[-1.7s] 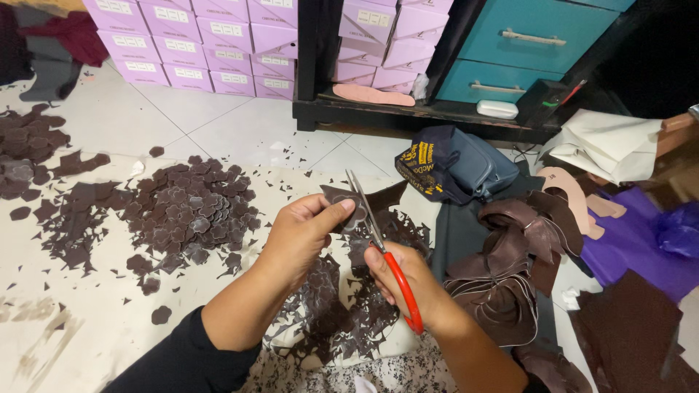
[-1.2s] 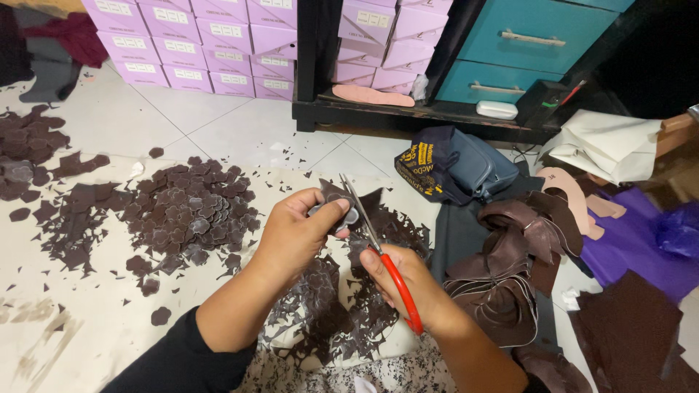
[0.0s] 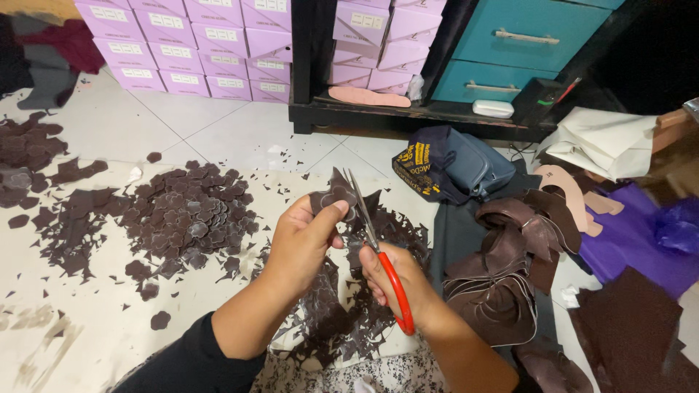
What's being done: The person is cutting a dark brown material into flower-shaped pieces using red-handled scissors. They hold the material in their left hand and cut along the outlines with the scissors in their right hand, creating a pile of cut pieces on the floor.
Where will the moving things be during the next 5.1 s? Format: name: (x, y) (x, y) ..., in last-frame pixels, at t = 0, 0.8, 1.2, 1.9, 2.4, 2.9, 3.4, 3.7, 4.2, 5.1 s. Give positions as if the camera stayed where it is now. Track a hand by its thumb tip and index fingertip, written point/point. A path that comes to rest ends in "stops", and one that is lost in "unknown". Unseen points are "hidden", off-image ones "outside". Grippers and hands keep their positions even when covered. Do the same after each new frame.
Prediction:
small brown leather flower piece: (341, 201) (323, 202) (327, 205) (336, 204) (335, 203) (336, 204) (332, 202) (335, 199) (338, 197) (343, 196)
left hand: (342, 204)/(347, 211) (327, 206)/(338, 203) (336, 211)/(345, 212) (339, 208)/(345, 210) (338, 209)/(345, 210) (343, 207)/(350, 216) (336, 203)/(345, 209) (337, 201)/(346, 200) (340, 203)/(344, 207) (343, 203)/(341, 214)

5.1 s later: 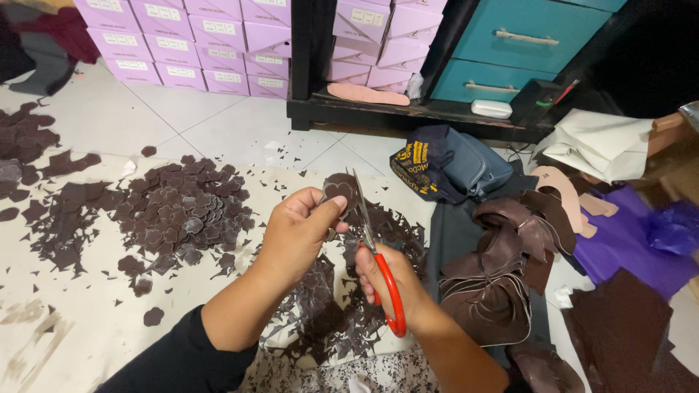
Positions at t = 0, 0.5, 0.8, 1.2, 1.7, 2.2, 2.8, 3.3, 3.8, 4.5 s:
left hand: (340, 201)/(338, 212) (331, 198)/(329, 207) (345, 207)/(348, 213) (339, 205)/(342, 209) (342, 211)/(343, 216) (336, 208)/(341, 211) (333, 209)/(343, 206) (338, 208)/(347, 204) (334, 208)/(347, 202) (326, 201)/(327, 206)
right hand: (362, 250)/(362, 272) (361, 253)/(365, 281) (362, 252)/(359, 275) (358, 256)/(353, 268) (358, 255)/(355, 272) (361, 256)/(365, 280) (359, 260)/(358, 279) (360, 257)/(358, 277) (361, 259)/(362, 280) (359, 266)/(365, 286)

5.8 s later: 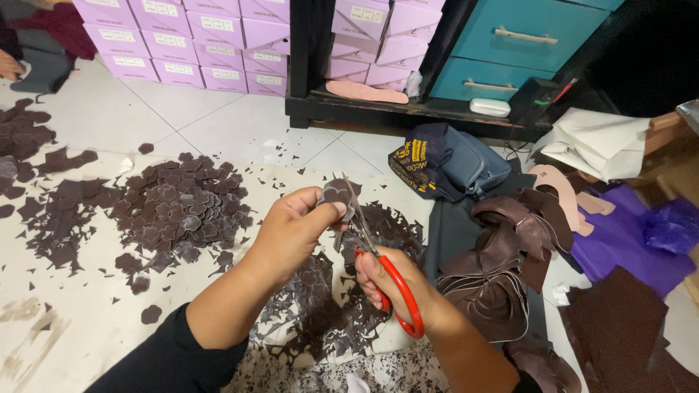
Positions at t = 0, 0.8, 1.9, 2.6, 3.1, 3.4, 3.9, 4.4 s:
left hand: (341, 207)/(348, 211) (344, 211)/(349, 216) (340, 201)/(346, 207) (340, 203)/(344, 206) (341, 205)/(345, 210) (344, 205)/(345, 212) (338, 204)/(339, 210) (327, 193)/(330, 196)
right hand: (366, 254)/(367, 281) (370, 255)/(366, 280) (361, 247)/(363, 274) (362, 249)/(363, 274) (361, 251)/(355, 269) (364, 248)/(364, 270) (360, 253)/(361, 275) (360, 250)/(364, 277)

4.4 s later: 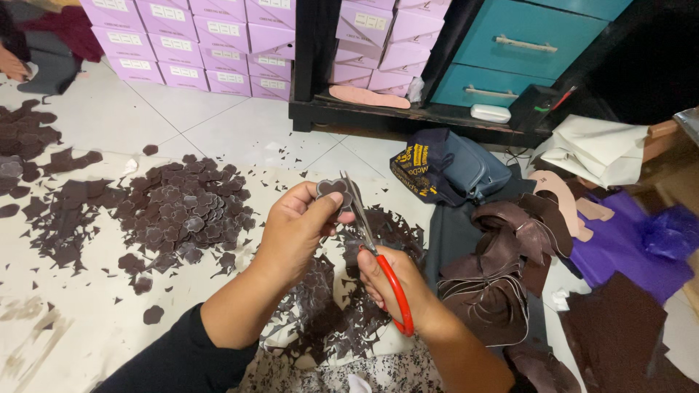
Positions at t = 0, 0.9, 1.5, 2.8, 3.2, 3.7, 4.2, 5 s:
red-handled scissors: (376, 253) (376, 255) (373, 259) (376, 259) (377, 256) (378, 255) (380, 255) (391, 242)
small brown leather flower piece: (334, 194) (335, 199) (329, 201) (339, 210) (348, 212) (345, 208) (335, 201) (354, 217)
left hand: (334, 196)/(337, 198) (342, 205)/(344, 209) (337, 208)/(339, 211) (344, 206)/(339, 213) (348, 204)/(342, 211) (348, 203)/(350, 207) (340, 197)/(340, 205) (350, 212)/(355, 217)
right hand: (365, 252)/(369, 279) (364, 254)/(368, 278) (360, 263)/(367, 281) (364, 259)/(364, 279) (365, 256)/(365, 277) (367, 254)/(368, 281) (369, 253)/(377, 283) (355, 260)/(368, 237)

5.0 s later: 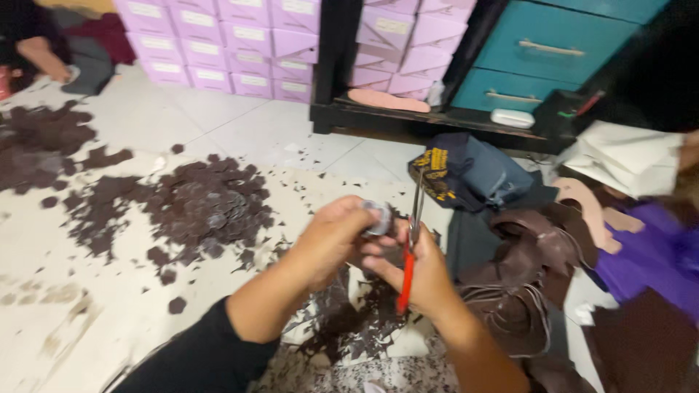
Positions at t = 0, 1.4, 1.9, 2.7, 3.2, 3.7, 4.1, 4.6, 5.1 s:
red-handled scissors: (412, 245) (448, 224) (426, 230) (453, 228) (401, 252) (395, 252) stops
brown leather strip with two flower outlines: hidden (384, 228) (380, 225) (384, 220) (354, 190) (345, 182) (339, 177) (344, 185) (345, 190)
left hand: (372, 213)/(377, 218) (380, 228)/(387, 227) (371, 209)/(387, 220) (382, 226)/(391, 236) (366, 207)/(365, 195) (363, 201)/(358, 190) (359, 193)/(354, 187) (371, 198)/(361, 197) (371, 203)/(369, 203)
right hand: (375, 261)/(388, 239) (415, 228)/(423, 236) (391, 246)/(403, 246) (414, 233)/(426, 235) (375, 259)/(385, 256) (373, 258)/(374, 259) (375, 258)/(368, 261) (384, 254)/(370, 260) (381, 252)/(369, 261)

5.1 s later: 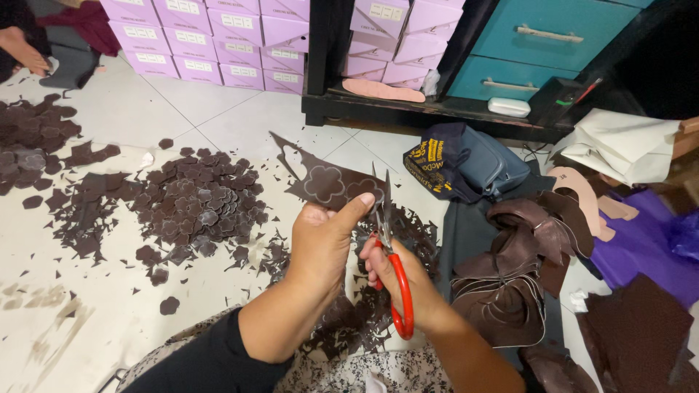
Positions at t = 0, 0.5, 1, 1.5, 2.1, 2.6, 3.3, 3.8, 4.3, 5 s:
left hand: (364, 200)/(362, 199) (366, 202)/(366, 207) (364, 201)/(366, 215) (364, 201)/(363, 201) (360, 198)/(359, 196) (360, 197)/(362, 197) (365, 199)/(368, 197) (360, 198)/(352, 185) (360, 198)/(355, 180) (358, 213)/(357, 188)
right hand: (376, 250)/(364, 258) (374, 248)/(365, 259) (377, 243)/(366, 261) (373, 244)/(370, 266) (377, 245)/(377, 267) (379, 249)/(382, 257) (382, 240)/(385, 264) (384, 242)/(384, 264) (384, 248)/(389, 271) (375, 259)/(380, 275)

